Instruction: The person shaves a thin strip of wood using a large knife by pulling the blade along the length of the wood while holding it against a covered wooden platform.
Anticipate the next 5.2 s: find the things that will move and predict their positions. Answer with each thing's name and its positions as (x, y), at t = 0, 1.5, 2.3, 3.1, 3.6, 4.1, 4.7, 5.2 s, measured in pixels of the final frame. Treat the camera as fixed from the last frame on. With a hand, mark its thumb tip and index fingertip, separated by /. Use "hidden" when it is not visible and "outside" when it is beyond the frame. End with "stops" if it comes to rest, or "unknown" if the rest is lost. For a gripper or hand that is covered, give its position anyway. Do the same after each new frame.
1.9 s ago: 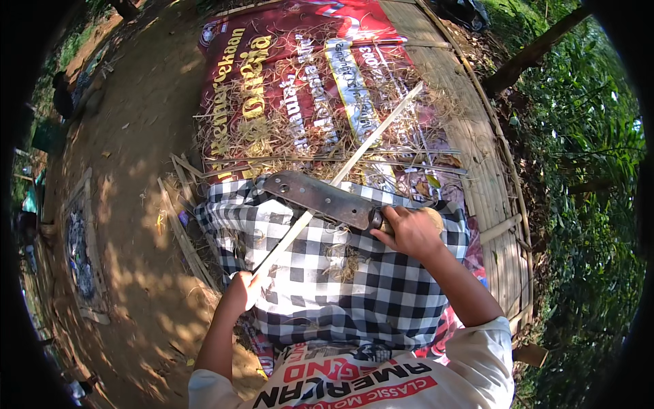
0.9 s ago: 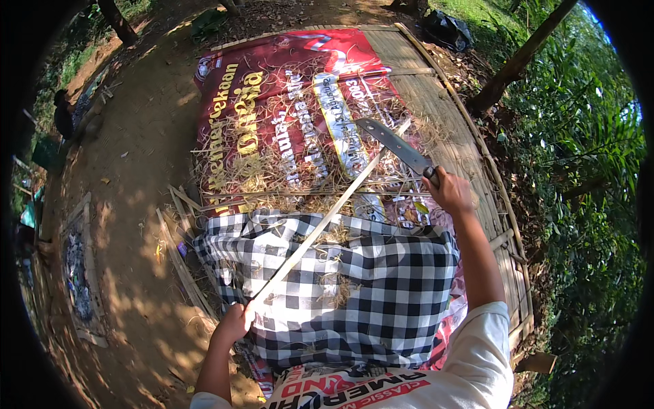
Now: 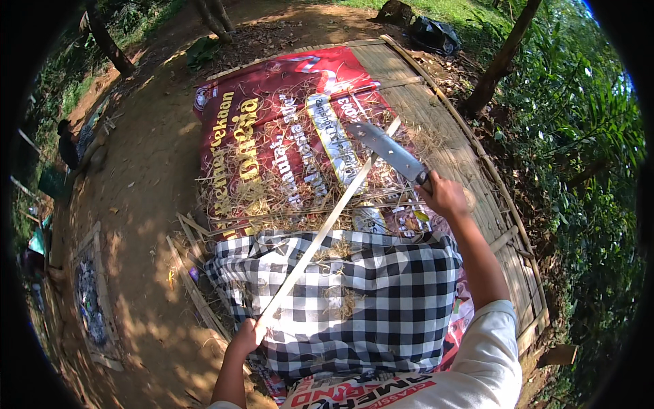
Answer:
large knife with wooden handle: (406, 164) (334, 220) (381, 180) (335, 239) (342, 225) (402, 176) (461, 154) (462, 172)
long thin bamboo strip: (325, 229) (315, 239) (321, 242) (324, 234) (325, 235) (333, 239) (331, 224) (310, 254)
left hand: (265, 321)/(262, 333) (266, 314)/(269, 334) (266, 317)/(265, 335) (267, 322)/(263, 337) (265, 324)/(259, 336) (263, 321)/(257, 332) (257, 321)/(254, 327) (255, 319)/(246, 326)
right hand: (418, 187)/(434, 183) (355, 240)/(371, 228) (395, 203)/(411, 195) (358, 253)/(374, 236) (360, 250)/(380, 240) (410, 201)/(428, 199) (453, 178)/(466, 190) (448, 202)/(449, 212)

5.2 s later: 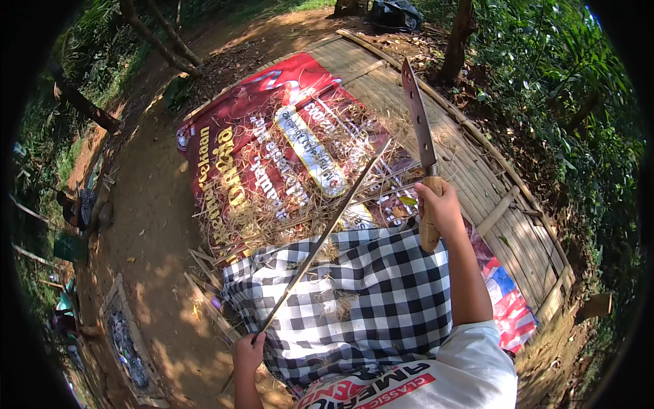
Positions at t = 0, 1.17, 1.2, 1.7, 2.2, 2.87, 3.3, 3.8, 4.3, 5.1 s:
large knife with wooden handle: (425, 148) (364, 201) (361, 201) (356, 208) (362, 207) (390, 207) (417, 224) (435, 222) (391, 243) (367, 270)
long thin bamboo strip: (307, 264) (308, 278) (308, 278) (308, 278) (308, 278) (327, 273) (339, 276) (348, 271) (346, 259) (336, 264)
left hand: (263, 334)/(258, 342) outside outside outside/(453, 389) (255, 380)/(248, 317) (273, 345)/(266, 351) (270, 342)/(263, 347) (269, 342)/(261, 349) (273, 341)/(264, 349) (274, 341)/(264, 349)
right hand: (417, 184)/(422, 194) (365, 230)/(366, 229) (363, 233)/(364, 232) (358, 240)/(360, 239) (359, 238)/(361, 236) (401, 252)/(394, 241) (431, 270)/(424, 257) (439, 269)/(444, 261) (409, 289)/(415, 281) (384, 308)/(388, 297)

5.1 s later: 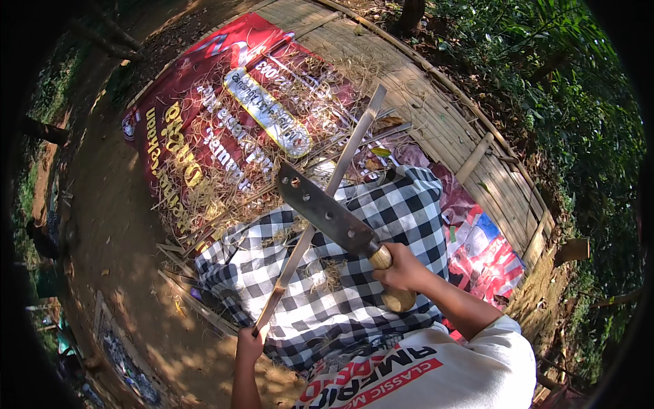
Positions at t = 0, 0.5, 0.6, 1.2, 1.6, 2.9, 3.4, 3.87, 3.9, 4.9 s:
large knife with wooden handle: (349, 232) (343, 227) (345, 225) (350, 202) (349, 200) (325, 239) (366, 156) (341, 174) (330, 184) (316, 223)
long thin bamboo strip: (311, 230) (307, 228) (310, 226) (311, 213) (311, 209) (304, 218) (315, 205) (311, 203) (311, 204) (297, 222)
left hand: (266, 327)/(259, 338) (270, 328)/(267, 335) (270, 328)/(267, 336) (270, 329)/(272, 334) (271, 330)/(273, 335) (273, 328)/(276, 335) (271, 327)/(272, 334) (271, 327)/(271, 333) (271, 327)/(271, 333) (273, 329)/(275, 336)
right hand: (376, 271)/(377, 258) (367, 270)/(368, 253) (368, 273)/(369, 257) (373, 258)/(372, 246) (372, 258)/(372, 247) (359, 287)/(359, 274) (382, 207)/(393, 200) (375, 226)/(377, 207) (373, 231)/(372, 211) (345, 236)/(362, 213)

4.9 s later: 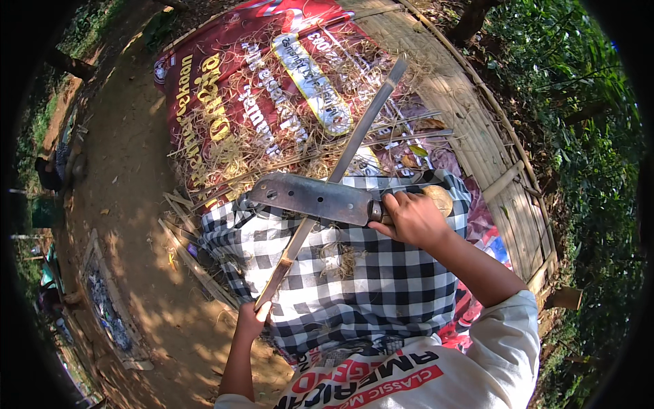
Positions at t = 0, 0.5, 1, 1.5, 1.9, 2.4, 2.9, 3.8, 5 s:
large knife with wooden handle: (347, 204) (420, 116) (327, 195) (366, 155) (370, 157) (330, 186) (330, 172) (465, 85) (380, 124)
long thin bamboo strip: (322, 199) (326, 202) (318, 199) (319, 202) (318, 207) (316, 204) (316, 194) (312, 176) (318, 188)
left hand: (270, 303)/(270, 310) (270, 303)/(271, 310) (274, 307)/(265, 317) (274, 304)/(268, 313) (275, 303)/(272, 313) (274, 303)/(272, 314) (275, 303)/(268, 312) (266, 292)/(257, 307) (271, 297)/(266, 305)
right hand: (374, 225)/(396, 207) (429, 146)/(448, 143) (355, 216)/(376, 196) (393, 174)/(410, 155) (397, 173)/(415, 152) (363, 200)/(382, 175) (365, 186)/(384, 162) (466, 113)/(481, 119) (392, 172)/(390, 165)

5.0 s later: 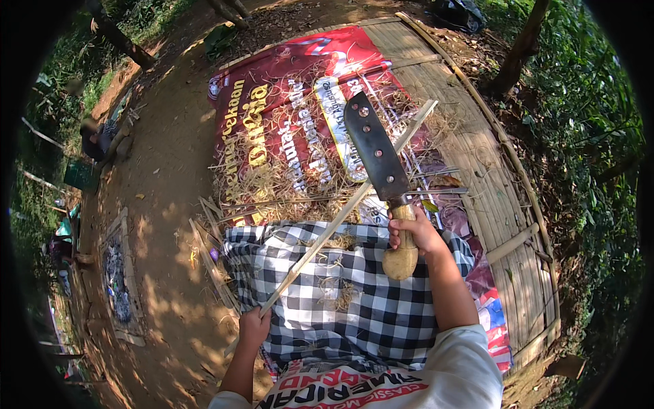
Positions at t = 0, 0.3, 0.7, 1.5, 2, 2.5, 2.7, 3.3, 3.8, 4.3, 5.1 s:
large knife with wooden handle: (388, 179) (387, 174) (398, 179) (405, 209) (408, 201) (409, 200) (389, 220) (405, 209) (362, 247) (332, 270) (361, 233)
long thin bamboo strip: (333, 226) (341, 223) (346, 228) (352, 235) (355, 234) (358, 228) (357, 232) (357, 228) (352, 238) (346, 240) (344, 238)
right hand: (391, 223)/(392, 217) (394, 222)/(392, 212) (397, 230)/(402, 222) (406, 262)/(411, 251) (412, 258)/(415, 247) (407, 262)/(409, 252) (404, 273)/(406, 262) (399, 269)/(401, 257) (380, 293)/(377, 282) (357, 310)/(354, 299) (365, 286)/(367, 277)

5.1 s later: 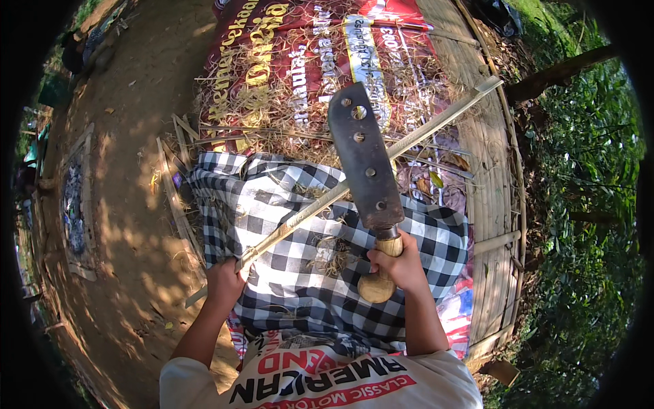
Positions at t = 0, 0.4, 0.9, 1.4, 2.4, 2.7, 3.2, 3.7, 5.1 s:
large knife with wooden handle: (375, 192) (383, 199) (384, 199) (424, 192) (377, 213) (385, 217) (377, 213) (368, 219) (442, 174)
long thin bamboo strip: (340, 190) (336, 193) (335, 198) (346, 200) (344, 193) (339, 195) (339, 192) (337, 192) (355, 196)
right hand: (367, 254)/(371, 244) (361, 254)/(369, 246) (378, 259)/(384, 247) (398, 258)/(403, 250) (381, 283)/(384, 263) (388, 280)/(390, 269) (379, 284)/(385, 267) (373, 290)/(379, 271) (419, 238)/(429, 223)

